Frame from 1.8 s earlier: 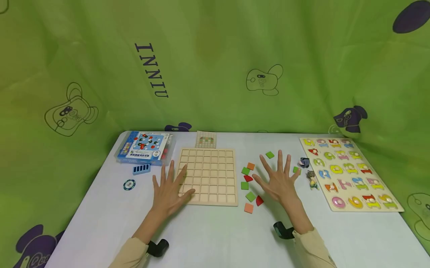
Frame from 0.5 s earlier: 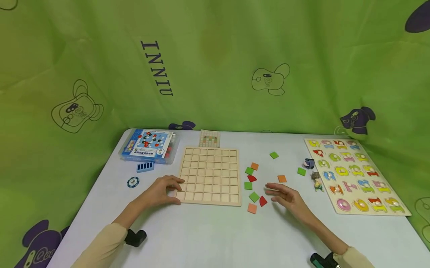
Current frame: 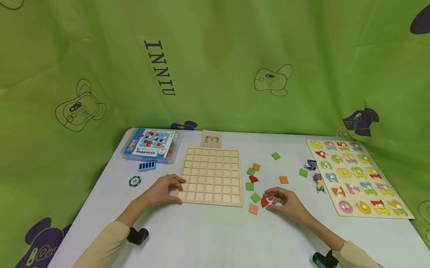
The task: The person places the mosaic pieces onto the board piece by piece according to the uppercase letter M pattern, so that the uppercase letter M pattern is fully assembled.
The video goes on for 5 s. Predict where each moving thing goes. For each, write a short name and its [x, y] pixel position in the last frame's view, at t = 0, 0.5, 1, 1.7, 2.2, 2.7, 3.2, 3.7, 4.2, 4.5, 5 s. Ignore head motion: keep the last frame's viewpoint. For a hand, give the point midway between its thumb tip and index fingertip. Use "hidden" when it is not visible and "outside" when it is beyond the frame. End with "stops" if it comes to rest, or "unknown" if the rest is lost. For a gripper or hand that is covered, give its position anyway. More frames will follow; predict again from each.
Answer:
red quarter-circle tile: [264, 203] [264, 202] [266, 196] [255, 181] [243, 176] [227, 170] [216, 166] [208, 164] [200, 164] [197, 164] [196, 164]
right hand: [267, 201] [265, 202] [269, 195] [258, 181] [245, 176] [229, 170] [219, 166] [211, 164] [202, 163] [199, 163] [197, 164]

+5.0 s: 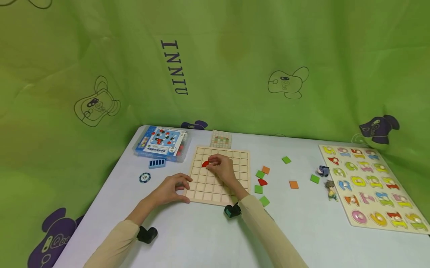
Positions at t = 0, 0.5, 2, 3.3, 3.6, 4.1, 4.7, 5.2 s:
green square tile: [314, 179] [314, 179] [314, 179] [314, 179] [314, 179] [298, 178] [294, 177] [292, 176]
right hand: [206, 164] [207, 163] [208, 161] [296, 169] [304, 171] [301, 171] [298, 175] [297, 176]

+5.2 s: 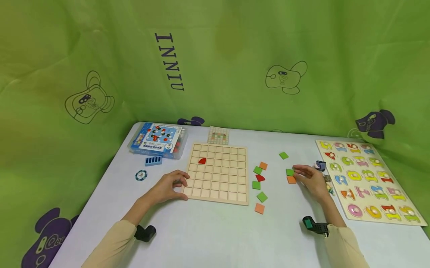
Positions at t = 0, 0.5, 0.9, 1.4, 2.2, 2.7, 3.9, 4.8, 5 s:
green square tile: [290, 172] [283, 168] [280, 166] [281, 164] [269, 162] [257, 162] [217, 160] [210, 161] [210, 161]
right hand: [294, 172] [288, 169] [285, 168] [286, 165] [274, 164] [261, 162] [220, 161] [213, 161] [217, 160]

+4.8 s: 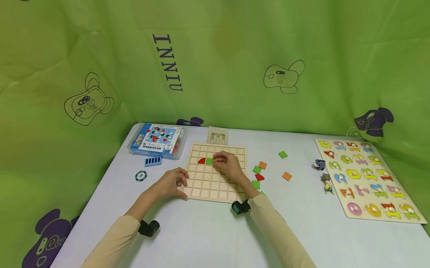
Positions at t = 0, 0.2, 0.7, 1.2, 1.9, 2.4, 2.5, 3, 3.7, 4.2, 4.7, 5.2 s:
orange square tile: [287, 176] [287, 176] [287, 176] [287, 176] [287, 176] [283, 171] [278, 167] [255, 162] [225, 163] [221, 161] [218, 161] [217, 161]
right hand: [212, 161] [216, 160] [265, 163] [295, 180] [292, 178] [287, 172] [283, 170] [258, 163] [228, 163] [223, 162] [222, 161] [244, 152]

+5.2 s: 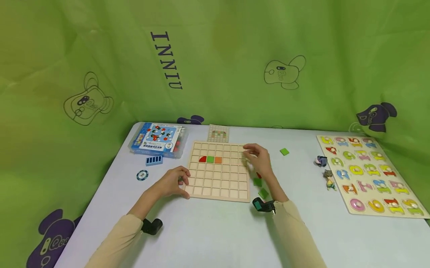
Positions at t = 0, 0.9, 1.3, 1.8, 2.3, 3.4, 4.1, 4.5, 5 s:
green square tile: [284, 152] [284, 151] [287, 151] [282, 155] [260, 158] [226, 159] stops
right hand: [245, 150] [289, 152] [292, 151] [287, 155] [264, 159] [228, 159] [260, 161] [265, 168] [263, 175]

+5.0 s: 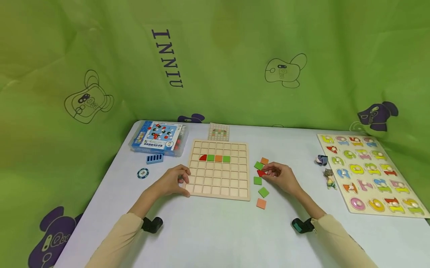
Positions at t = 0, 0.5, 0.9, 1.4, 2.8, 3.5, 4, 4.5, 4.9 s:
red quarter-circle tile: [261, 173] [266, 172] [265, 168] [258, 164] [235, 160] stops
right hand: [264, 174] [268, 174] [268, 170] [260, 165] [237, 160] [248, 157] [272, 163] [266, 189] [265, 193]

